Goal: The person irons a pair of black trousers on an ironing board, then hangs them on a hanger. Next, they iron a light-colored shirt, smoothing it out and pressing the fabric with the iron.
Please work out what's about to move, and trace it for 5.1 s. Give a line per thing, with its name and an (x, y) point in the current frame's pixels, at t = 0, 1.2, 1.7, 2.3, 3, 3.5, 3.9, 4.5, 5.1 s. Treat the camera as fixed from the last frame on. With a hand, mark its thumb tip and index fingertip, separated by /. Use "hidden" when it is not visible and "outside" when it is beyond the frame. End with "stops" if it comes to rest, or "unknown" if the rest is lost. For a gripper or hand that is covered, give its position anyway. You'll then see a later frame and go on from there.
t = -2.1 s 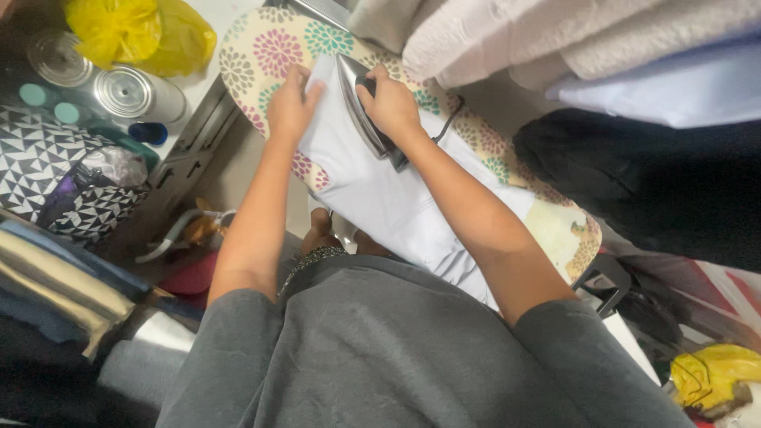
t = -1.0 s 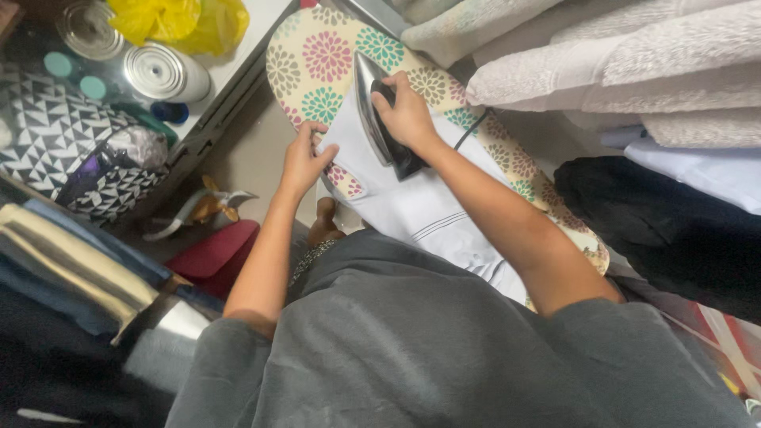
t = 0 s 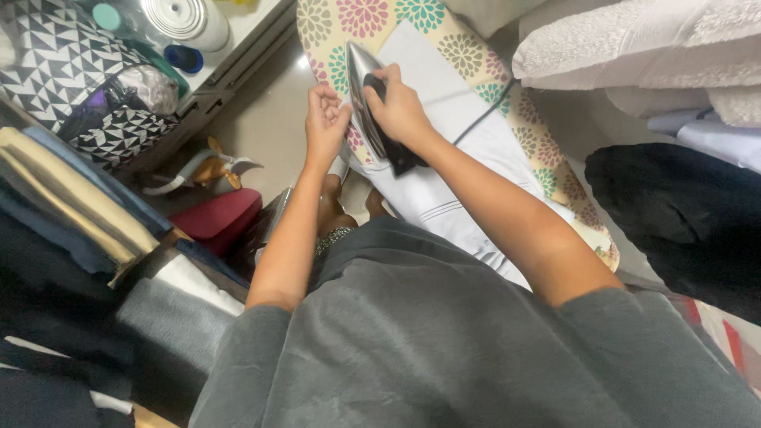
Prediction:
silver and black clothes iron: (377, 109) (369, 120) (354, 81) (450, 132) (427, 91) (410, 60) (419, 86) (430, 119) (420, 126)
pale lavender-white shirt: (438, 184) (433, 179) (433, 179) (440, 173) (434, 166) (433, 162) (434, 161) (436, 172) (433, 177)
left hand: (348, 108)/(333, 94) (293, 96)/(294, 96) (277, 95)/(290, 96) (358, 108)/(342, 107) (346, 103)/(336, 101) (345, 101)/(351, 94) (346, 104)/(350, 95) (341, 109)/(340, 92) (339, 106)/(337, 93)
right hand: (367, 91)/(381, 76) (359, 111)/(368, 93) (346, 54)/(358, 44) (439, 135)/(446, 118) (409, 85)/(420, 71) (400, 48)/(414, 33) unknown

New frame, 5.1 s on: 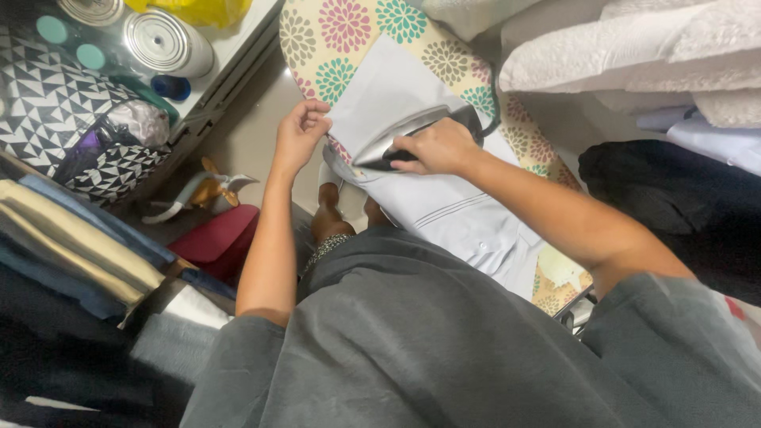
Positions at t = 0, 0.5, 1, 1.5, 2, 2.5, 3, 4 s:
silver and black clothes iron: (411, 139) (398, 147) (429, 123) (416, 111) (391, 82) (374, 39) (360, 127) hidden
pale lavender-white shirt: (428, 188) (426, 193) (434, 187) (430, 182) (426, 179) (422, 172) (426, 198) (433, 187)
left hand: (329, 122)/(326, 109) (329, 124)/(324, 114) (332, 125)/(327, 118) (328, 126)/(328, 120) (324, 126)/(334, 118) (323, 117)/(320, 107) (322, 118)/(309, 97) (334, 113)/(321, 93)
right hand: (395, 164)/(398, 148) (382, 157)/(390, 140) (417, 130)/(424, 111) (403, 122)/(409, 102) (380, 71)/(394, 51) (366, 20)/(381, 2) (354, 120)/(358, 95) unknown

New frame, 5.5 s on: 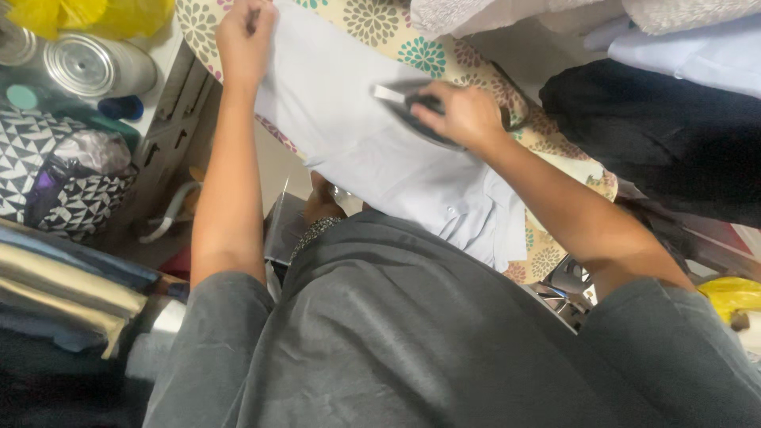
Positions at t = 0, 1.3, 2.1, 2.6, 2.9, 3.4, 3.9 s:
silver and black clothes iron: (428, 112) (436, 152) (456, 105) (342, 46) (349, 57) (323, 54) (302, 80)
pale lavender-white shirt: (383, 149) (383, 144) (409, 142) (392, 145) (396, 137) (393, 146) (387, 148)
left hand: (271, 11)/(267, 14) (313, 147)/(298, 134) (323, 5)/outside (299, 63)/(276, 58) (288, 64)/(276, 71) (273, 109)/(254, 87) (267, 109)/(244, 94)
right hand: (416, 115)/(425, 97) (425, 183)/(422, 163) (443, 100)/(452, 88) (332, 28)/(349, 11) (337, 45)/(349, 27) (306, 44)/(315, 25) (285, 71)/(293, 48)

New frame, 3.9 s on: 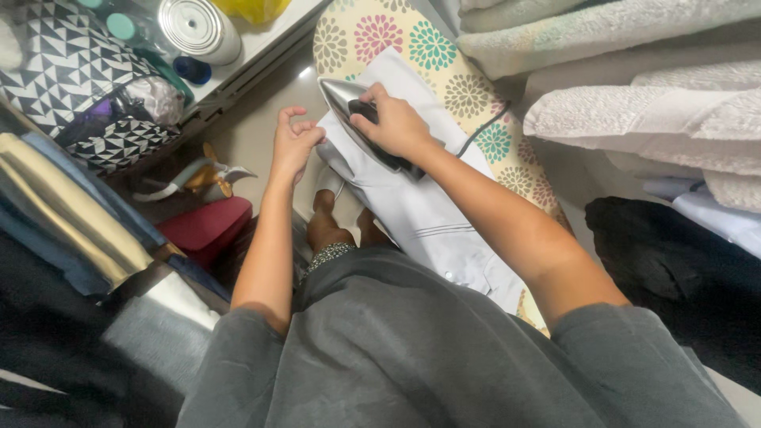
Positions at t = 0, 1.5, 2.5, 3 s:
silver and black clothes iron: (369, 125) (446, 127) (589, 319) (585, 303)
pale lavender-white shirt: (419, 200) (428, 203) (447, 211) (457, 208)
left hand: (322, 132)/(304, 110) (365, 82)/(362, 60) (513, 224)/(507, 207) (473, 146)/(477, 139)
right hand: (356, 112)/(369, 92) (441, 110)/(454, 97) (592, 340)/(583, 330) (506, 304)/(527, 317)

